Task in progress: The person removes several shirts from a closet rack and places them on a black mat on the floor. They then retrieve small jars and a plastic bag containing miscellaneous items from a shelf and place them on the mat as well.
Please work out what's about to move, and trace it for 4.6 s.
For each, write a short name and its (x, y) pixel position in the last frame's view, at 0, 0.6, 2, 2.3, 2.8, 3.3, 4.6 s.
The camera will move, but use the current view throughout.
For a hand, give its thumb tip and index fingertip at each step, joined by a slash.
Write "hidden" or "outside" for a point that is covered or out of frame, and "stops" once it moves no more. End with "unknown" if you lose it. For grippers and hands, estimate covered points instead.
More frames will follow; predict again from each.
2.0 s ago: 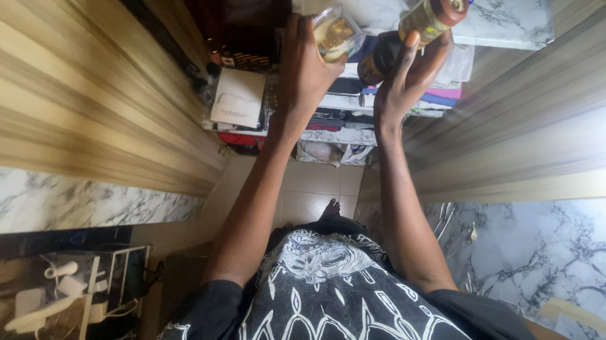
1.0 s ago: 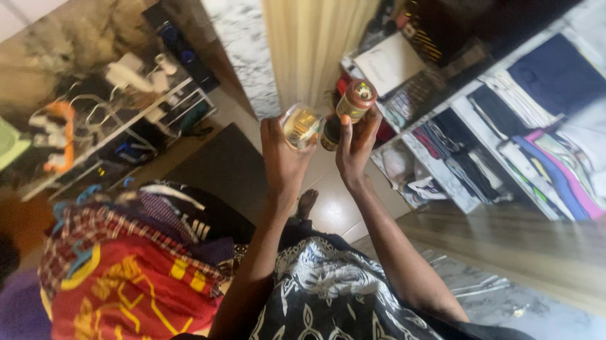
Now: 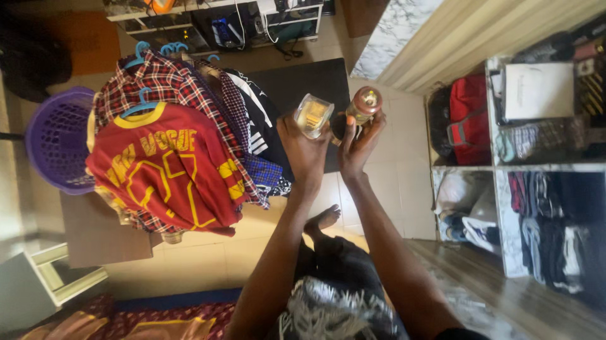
clear square jar with gold contents: (313, 115) (281, 104) (282, 114) (284, 113) (288, 117) stops
bottle with copper-red cap: (365, 104) (307, 58) (294, 66) (293, 79) hidden hidden (526, 271)
small dark round jar: (339, 127) (310, 112) (303, 125) stops
left hand: (325, 123)/(300, 109) (281, 74)/(262, 67) (276, 84)/(264, 74) (277, 80)/(266, 72) (262, 70)/(287, 54) (309, 78)/(345, 66) outside
right hand: (351, 119)/(373, 104) (302, 73)/(316, 63) (293, 80)/(300, 72) (301, 90)/(300, 77) (347, 76)/(328, 64) (455, 141)/(437, 112) outside

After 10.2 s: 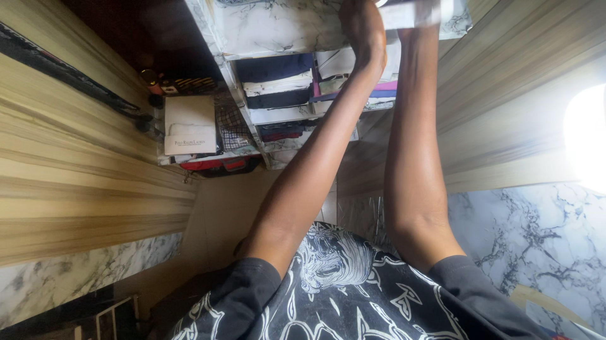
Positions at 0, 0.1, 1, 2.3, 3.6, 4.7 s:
yellowish squeeze tube: (412, 14) (409, 26) (362, 116) outside outside outside
bundle of plastic bag, comb and toiletries: hidden (393, 3) hidden outside outside outside
left hand: outside outside/(364, 2) (329, 87)/(344, 82) outside outside outside

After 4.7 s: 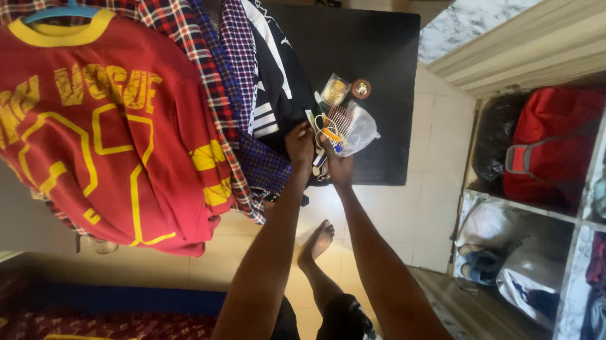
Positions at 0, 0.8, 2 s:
bundle of plastic bag, comb and toiletries: (345, 130) (331, 111) hidden
left hand: (309, 129)/(310, 121) (302, 123)/(301, 116) outside
right hand: (325, 140)/(326, 131) (319, 129)/(336, 121) outside

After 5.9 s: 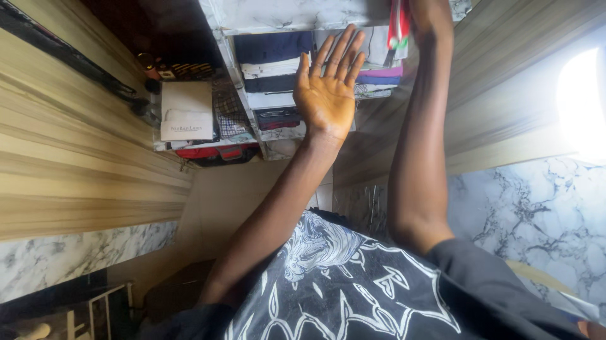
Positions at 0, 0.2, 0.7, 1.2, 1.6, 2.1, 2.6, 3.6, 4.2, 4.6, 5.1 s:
pink toothbrush pack: (399, 24) (389, 52) (340, 105) (248, 166) (188, 212) (180, 258) outside outside stops
left hand: (302, 55)/(334, 32) (294, 65)/(326, 43) (214, 161)/(245, 129) outside/(120, 303) outside outside outside outside outside outside outside/(99, 310)
right hand: outside (400, 29)/(385, 29) (312, 148)/(305, 156) (178, 293)/(169, 286) outside outside outside outside outside (146, 337)/(117, 323) (252, 254)/(218, 231)

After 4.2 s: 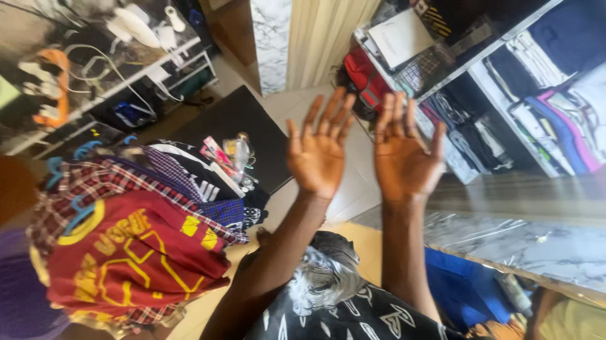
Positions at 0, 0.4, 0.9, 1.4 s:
left hand: (289, 119)/(323, 93) (403, 95)/(449, 76) (542, 100)/(593, 94) outside
right hand: (445, 123)/(411, 97) (563, 150)/(536, 113) outside outside

